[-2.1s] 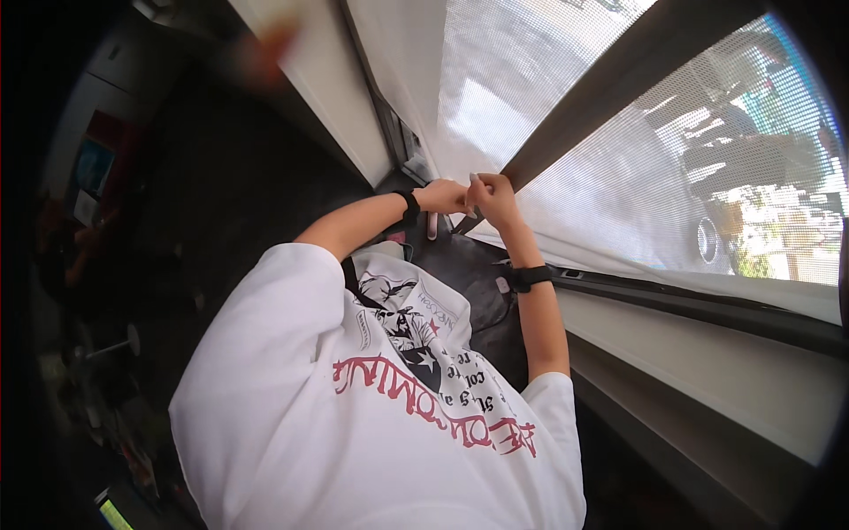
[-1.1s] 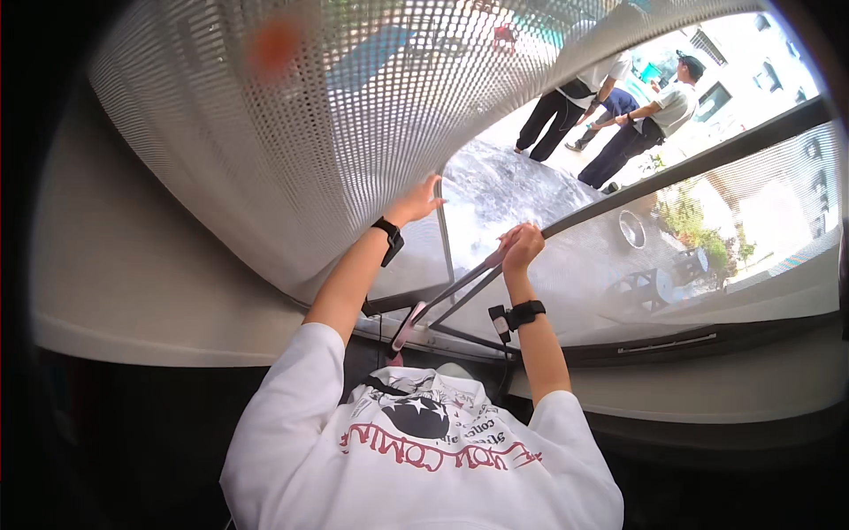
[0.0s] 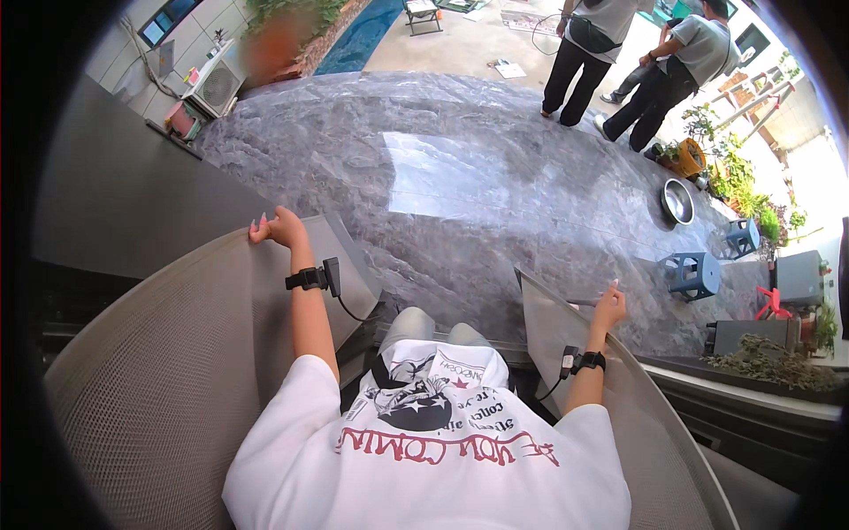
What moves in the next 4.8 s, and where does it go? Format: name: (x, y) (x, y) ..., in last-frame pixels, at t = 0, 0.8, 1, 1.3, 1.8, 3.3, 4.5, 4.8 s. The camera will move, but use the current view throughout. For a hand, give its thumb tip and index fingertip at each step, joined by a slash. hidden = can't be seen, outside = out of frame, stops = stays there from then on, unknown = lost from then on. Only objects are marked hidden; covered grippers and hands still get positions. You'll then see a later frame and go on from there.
pink broom with gray handle: (578, 302) (539, 250) (530, 238) (519, 225) (415, 118) (270, 200) (313, 59) (335, 57)
left hand: (275, 207)/(253, 219) (389, 193)/(389, 193) (385, 212)/(385, 211) (353, 265)/(353, 269) (352, 222)/(356, 226) (260, 188)/(259, 189) (313, 63)/(313, 60) (341, 55)/(342, 58)
right hand: (613, 282)/(606, 291) (561, 296)/(568, 287) (549, 263)/(550, 265) (528, 184)/(529, 191) (425, 123)/(424, 129) (403, 101)/(408, 110) (302, 39)/(303, 29) (318, 42)/(318, 38)

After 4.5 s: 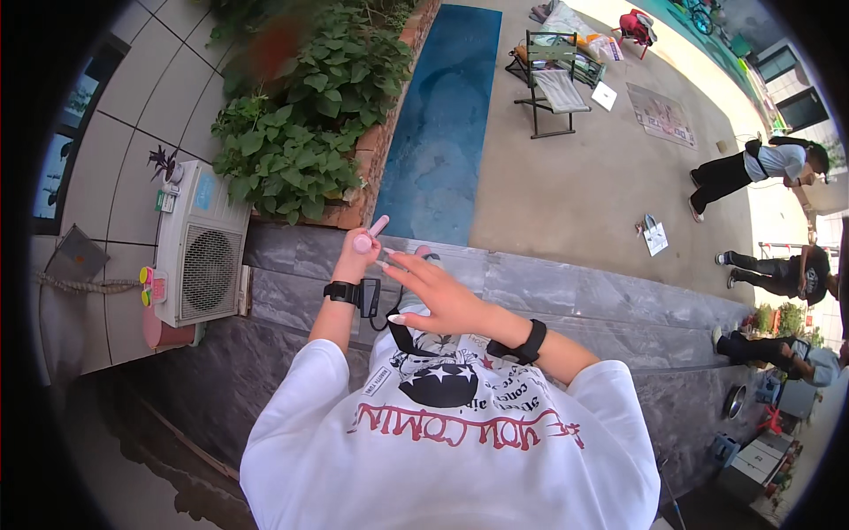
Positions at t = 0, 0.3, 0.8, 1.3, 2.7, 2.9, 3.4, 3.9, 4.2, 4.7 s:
pink broom with gray handle: (377, 229) (417, 207) (421, 184) (467, 147) (592, 217) (597, 216) (606, 201) (644, 125) (625, 103) (605, 103)
left hand: (382, 242)/(376, 230) (429, 203)/(431, 210) (430, 196)/(438, 201) (482, 168)/(485, 173) (464, 121)/(465, 125) (483, 141)/(480, 144) (582, 126)/(582, 127) (631, 150)/(639, 150) (625, 132)/(624, 130) (597, 128)/(593, 126)
right hand: (406, 312)/(390, 263) (410, 238)/(404, 220) (413, 207)/(429, 215) (482, 159)/(490, 172) (615, 240)/(605, 237) (636, 236)/(627, 231) (669, 216)/(659, 212) (653, 125)/(647, 131) (648, 113)/(646, 122) (616, 100)/(619, 110)

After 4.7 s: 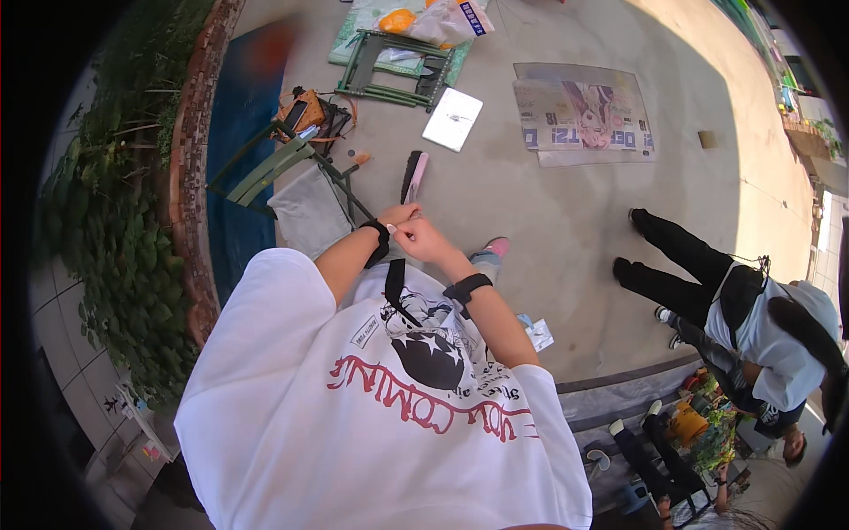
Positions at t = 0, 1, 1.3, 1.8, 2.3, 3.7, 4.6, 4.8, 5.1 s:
pink broom with gray handle: (415, 185) (615, 226) (560, 152) (485, 106) (538, 144) (438, 369) (365, 407) (337, 398) (311, 401)
left hand: (419, 219)/(420, 208) (568, 230)/(580, 233) (548, 187)/(553, 185) (482, 149)/(479, 128) (439, 169)/(437, 163) (479, 342)/(456, 330) (376, 358)/(371, 360) (358, 354)/(354, 355) (339, 368)/(334, 370)
right hand: (398, 225)/(411, 237) (558, 222)/(561, 229) (560, 180)/(562, 192) (509, 122)/(512, 135) (574, 165)/(567, 178) (463, 396)/(481, 387) (336, 405)/(345, 400) (315, 414)/(334, 407) (328, 435)/(335, 425)

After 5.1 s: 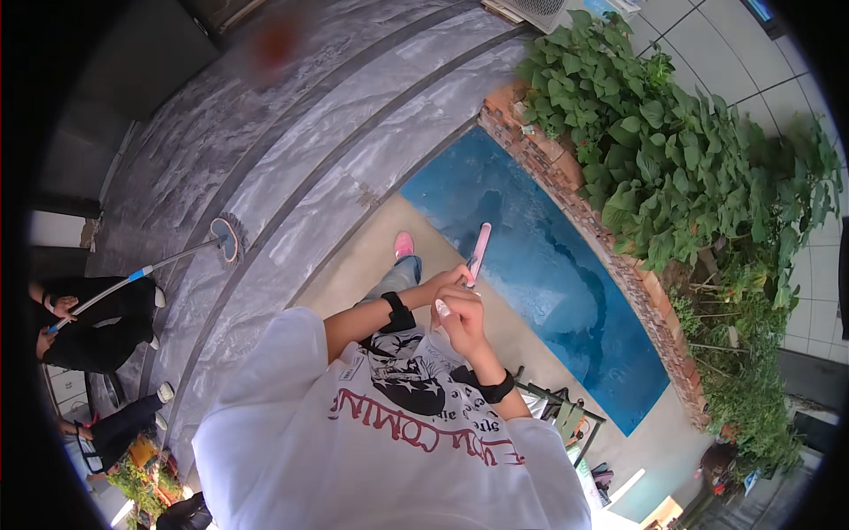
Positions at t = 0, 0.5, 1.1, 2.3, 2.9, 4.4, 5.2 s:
pink broom with gray handle: (476, 257) (461, 152) (423, 161) (418, 184) (376, 180) (384, 288) (361, 356)
left hand: (468, 293)/(470, 282) (470, 195)/(462, 182) (393, 216)/(406, 218) (391, 259)/(391, 263) (364, 258)/(362, 255) (387, 378)/(368, 371) (393, 438)/(385, 443)
right hand: (443, 305)/(444, 318) (400, 236)/(425, 236) (362, 224)/(378, 229) (506, 228)/(501, 232) (492, 234)/(490, 235) (389, 322)/(397, 328) (417, 331)/(414, 319)

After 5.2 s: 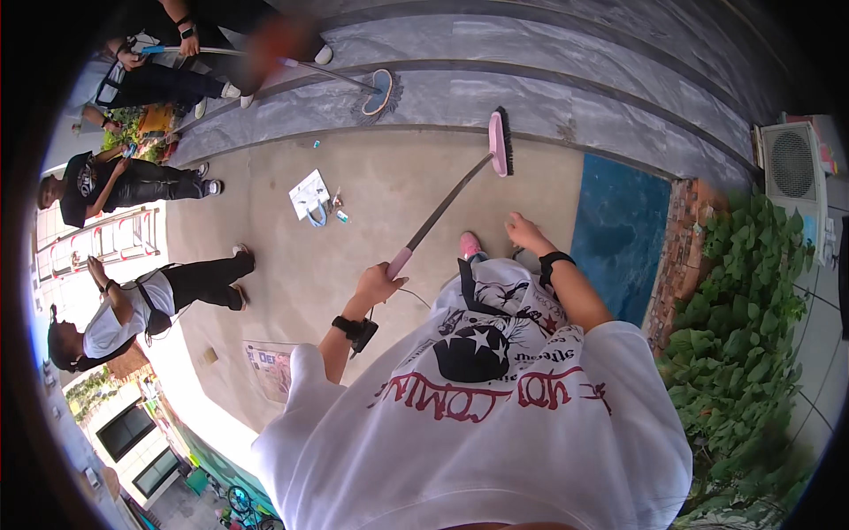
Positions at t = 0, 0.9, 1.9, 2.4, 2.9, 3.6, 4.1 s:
pink broom with gray handle: (455, 192) (561, 202) (418, 217) (413, 203) (373, 259) (265, 374) (276, 411)
left hand: (405, 276)/(390, 274) (502, 214)/(500, 209) (364, 266)/(358, 268) (376, 244)/(364, 247) (300, 369)/(303, 347) outside outside
right hand: (506, 224)/(510, 214) (514, 193)/(502, 204) (495, 218)/(495, 217) (561, 272)/(556, 274) (540, 274)/(544, 274) (521, 234)/(521, 233) (409, 255)/(365, 214)

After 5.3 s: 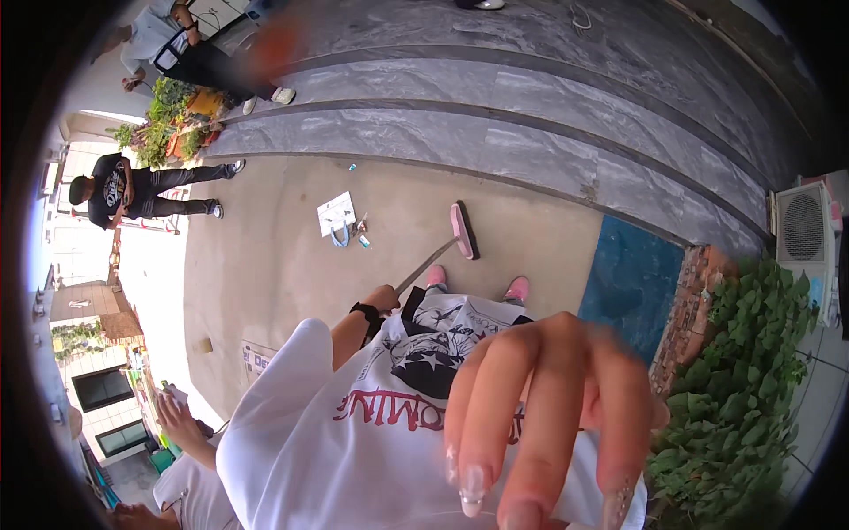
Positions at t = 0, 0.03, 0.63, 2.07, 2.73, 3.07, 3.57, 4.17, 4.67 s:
pink broom with gray handle: (435, 256) (438, 256) (561, 252) (430, 249) (518, 261) (397, 262) (355, 263) (511, 298) (457, 283)
left hand: (396, 301)/(392, 300) (396, 298)/(393, 297) (529, 267)/(534, 264) (377, 296)/(373, 292) (481, 270)/(489, 268) (345, 290)/(352, 281) (316, 304)/(311, 299) (468, 297)/(473, 292) (408, 273)/(413, 257)
right hand: (677, 403)/(580, 490) (651, 361)/(566, 415) (569, 351)/(564, 351) (537, 328)/(535, 328) (535, 287)/(533, 282) (498, 357)/(498, 357) (493, 323)/(492, 320) (484, 356)/(482, 352) (490, 369)/(489, 364)

